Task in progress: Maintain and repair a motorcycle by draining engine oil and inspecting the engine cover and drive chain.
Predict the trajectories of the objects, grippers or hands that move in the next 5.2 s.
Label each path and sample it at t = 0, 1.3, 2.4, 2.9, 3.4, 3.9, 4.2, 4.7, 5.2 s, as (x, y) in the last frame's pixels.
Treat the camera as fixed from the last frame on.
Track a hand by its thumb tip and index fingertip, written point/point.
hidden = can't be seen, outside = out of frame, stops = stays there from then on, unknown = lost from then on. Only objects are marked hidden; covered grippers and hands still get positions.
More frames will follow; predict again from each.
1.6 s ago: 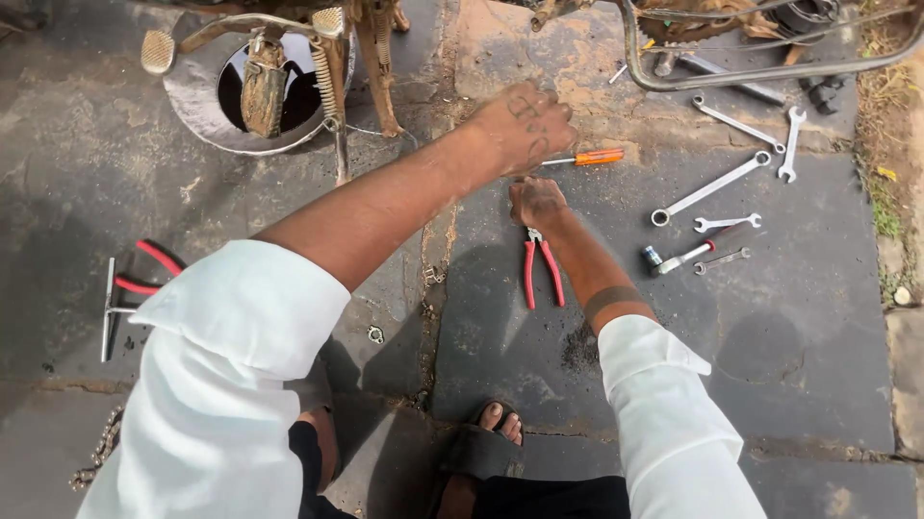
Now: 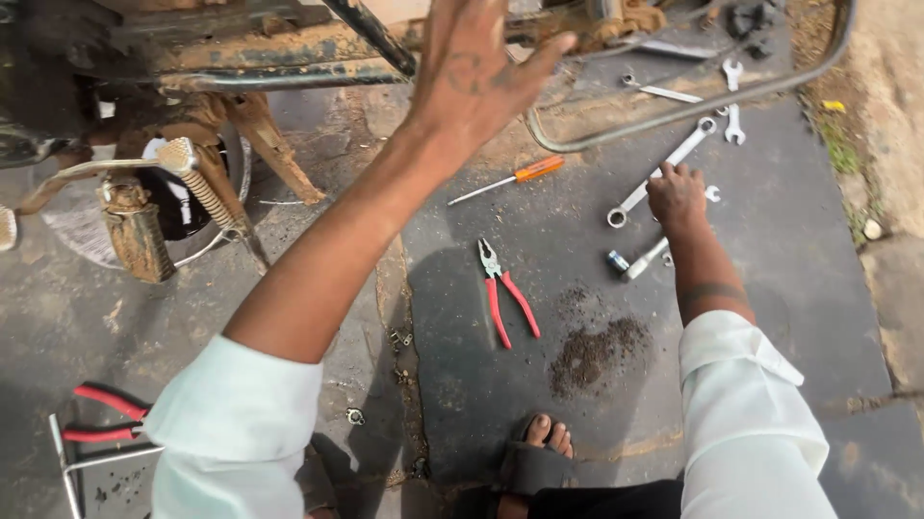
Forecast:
long silver double-ended ring spanner: (661, 173) (665, 150) (563, 113) (556, 85) (506, 93) (524, 93) (522, 86) (552, 111) (549, 129)
left hand: (559, 49)/outside (577, 21)/outside (584, 20)/outside (515, 108)/(502, 69) (449, 131)/(407, 110) (430, 118)/(426, 122) (475, 136)/(433, 128) (482, 157)/(478, 158) (492, 199)/(476, 168)
right hand: (651, 189)/(648, 191) (658, 162)/(650, 157) (624, 89)/(575, 104) (641, 61)/(580, 69) (619, 53)/(566, 35) (568, 40)/(561, 41) (554, 38)/(556, 47) (581, 67)/(588, 62) (637, 78)/(587, 91)

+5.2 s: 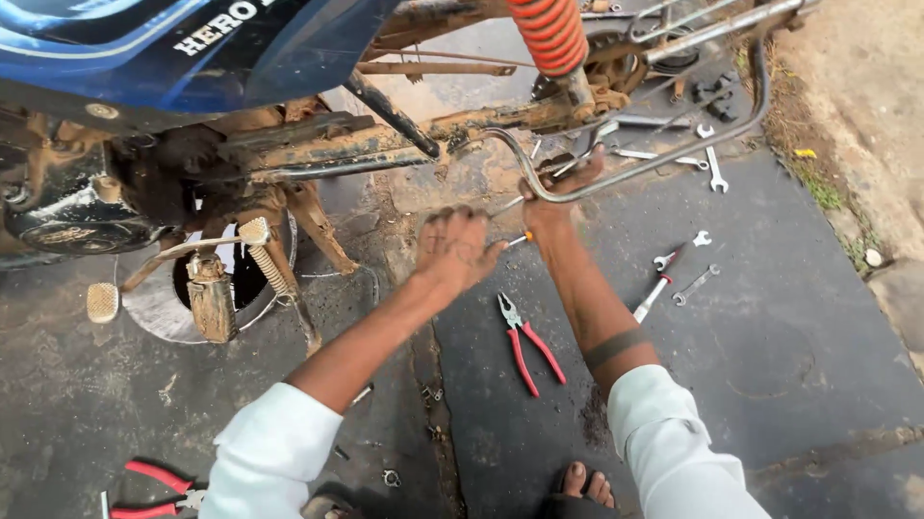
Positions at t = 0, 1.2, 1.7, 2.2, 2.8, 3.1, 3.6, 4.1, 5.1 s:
long silver double-ended ring spanner: (531, 192) (523, 180) (549, 175) (552, 181) (509, 193) (507, 182) (531, 181) (562, 191) (503, 183)
left hand: (491, 255)/(474, 231) (491, 233)/(463, 225) (540, 212)/(529, 213) (524, 224)/(524, 222) (458, 235)/(449, 238) (476, 230)/(451, 231) (525, 223)/(514, 221) (527, 252)/(517, 219) (495, 198)/(476, 117)
right hand: (599, 145)/(559, 159) (562, 131)/(546, 135) (546, 134)/(550, 154) (595, 128)/(575, 149) (592, 121)/(565, 136) (587, 117)/(552, 135) (533, 133)/(543, 140) (597, 123)/(586, 155) (583, 128)/(547, 140)

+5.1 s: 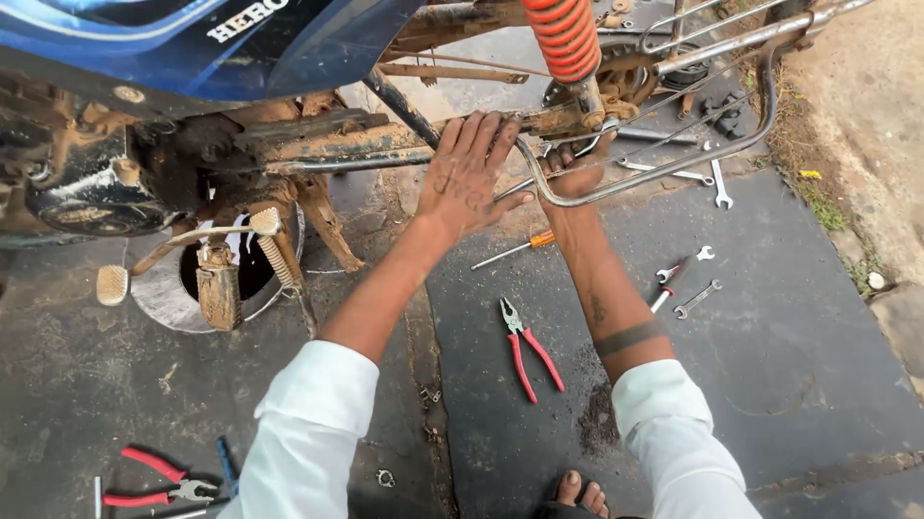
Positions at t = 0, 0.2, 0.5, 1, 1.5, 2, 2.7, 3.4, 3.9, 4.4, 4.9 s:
long silver double-ended ring spanner: (531, 179) (533, 171) (524, 167) (528, 173) (542, 173) (558, 191) (530, 181) (614, 191) (552, 199) (543, 171) (574, 175)
left hand: (524, 193)/(510, 111) (505, 213)/(490, 172) (461, 213)/(456, 195) (467, 221)/(459, 220) (498, 238)/(481, 230) (547, 225)/(541, 225) (488, 225)/(475, 225) (643, 244)/(636, 228) (551, 124)/(546, 95) (569, 94)/(554, 82) (568, 91)/(550, 89)
right hand: (613, 127)/(576, 138) (617, 123)/(576, 132) (616, 110)/(578, 121) (617, 110)/(576, 122) (574, 128)/(576, 133) (597, 137)/(581, 162) (615, 115)/(581, 131) (613, 130)/(608, 154) (635, 130)/(604, 161) (629, 115)/(593, 124) (625, 122)/(603, 140)

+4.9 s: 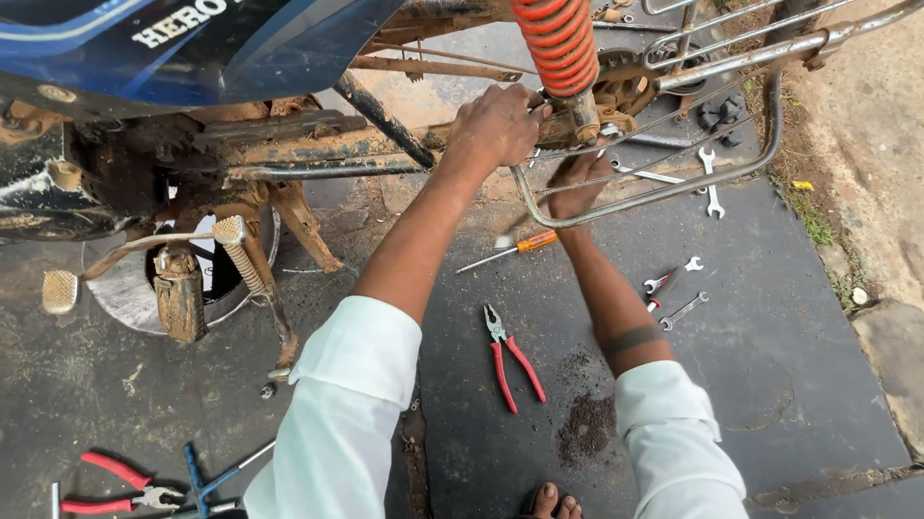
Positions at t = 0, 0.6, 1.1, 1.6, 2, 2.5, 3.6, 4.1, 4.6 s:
long silver double-ended ring spanner: (553, 193) (517, 209) (531, 183) (591, 219) (528, 224) (523, 180) (591, 175) (592, 173) (529, 174)
left hand: (547, 108)/(529, 104) (534, 104)/(509, 98) (539, 91)/(516, 88) (536, 96)/(512, 96) (535, 98)/(515, 96) (536, 103)/(512, 96) (536, 100)/(512, 101) (542, 99)/(513, 102) (543, 96)/(514, 96)
right hand: (607, 141)/(584, 157) (601, 142)/(567, 173) (592, 129)/(577, 127) (596, 168)/(589, 191) (595, 168)/(563, 181) (594, 153)/(550, 146) (593, 151)/(582, 158) (618, 150)/(600, 170) (597, 138)/(566, 139)

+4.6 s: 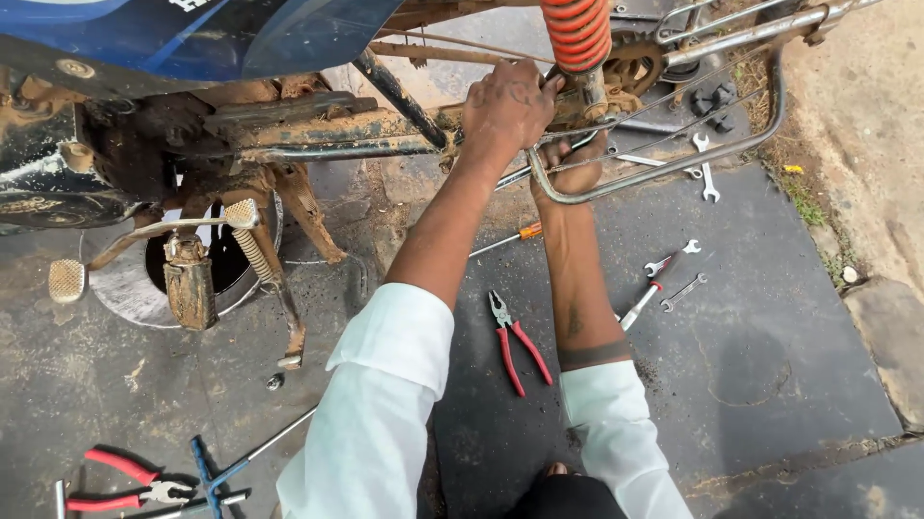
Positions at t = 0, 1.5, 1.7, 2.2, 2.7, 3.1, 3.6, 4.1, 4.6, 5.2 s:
long silver double-ended ring spanner: (541, 161) (632, 146) (626, 155) (626, 159) (584, 205) (550, 192) (625, 148) (619, 154) (562, 194) (668, 152)
left hand: (560, 81)/(529, 82) (561, 81)/(524, 87) (562, 83)/(527, 84) (560, 89)/(527, 78) (534, 74)/(525, 51) (545, 89)/(521, 64) (550, 92)/(530, 76) (556, 94)/(530, 78) (565, 79)/(532, 67) (554, 91)/(526, 82)
right hand: (609, 123)/(578, 125) (614, 123)/(625, 153) (618, 123)/(622, 147) (633, 132)/(624, 140) (644, 138)/(622, 164) (628, 124)/(599, 146) (621, 113)/(607, 139) (615, 120)/(608, 151) (646, 113)/(611, 139) (639, 124)/(639, 153)

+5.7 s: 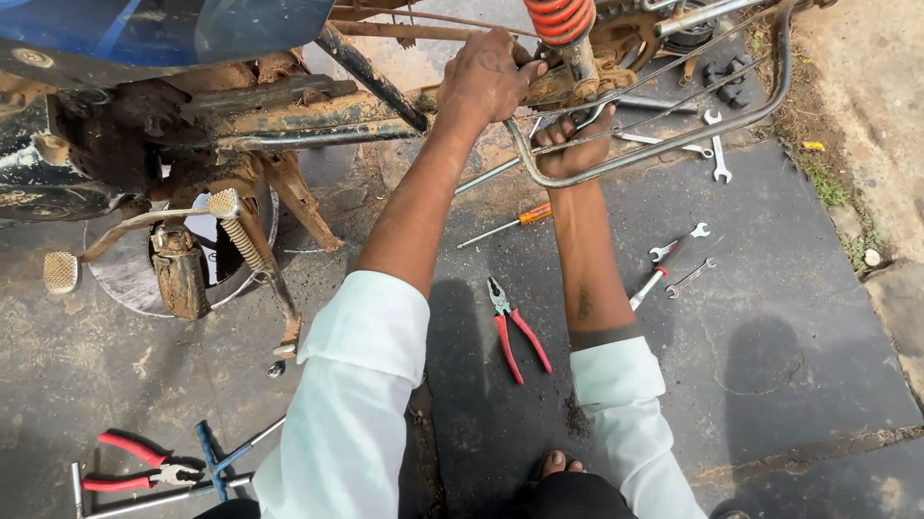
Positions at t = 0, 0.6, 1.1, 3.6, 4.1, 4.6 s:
long silver double-ended ring spanner: (523, 157) (691, 124) (532, 165) (608, 268) stops
left hand: (543, 64)/(520, 55) (547, 68)/(530, 70) (539, 64)/(517, 63) (558, 80)/(540, 59) unknown
right hand: (616, 99)/(581, 114) (653, 111)/(660, 130) (622, 98)/(584, 122) (591, 193)/(589, 188) (700, 35)/(683, 29) (710, 35)/(689, 33)

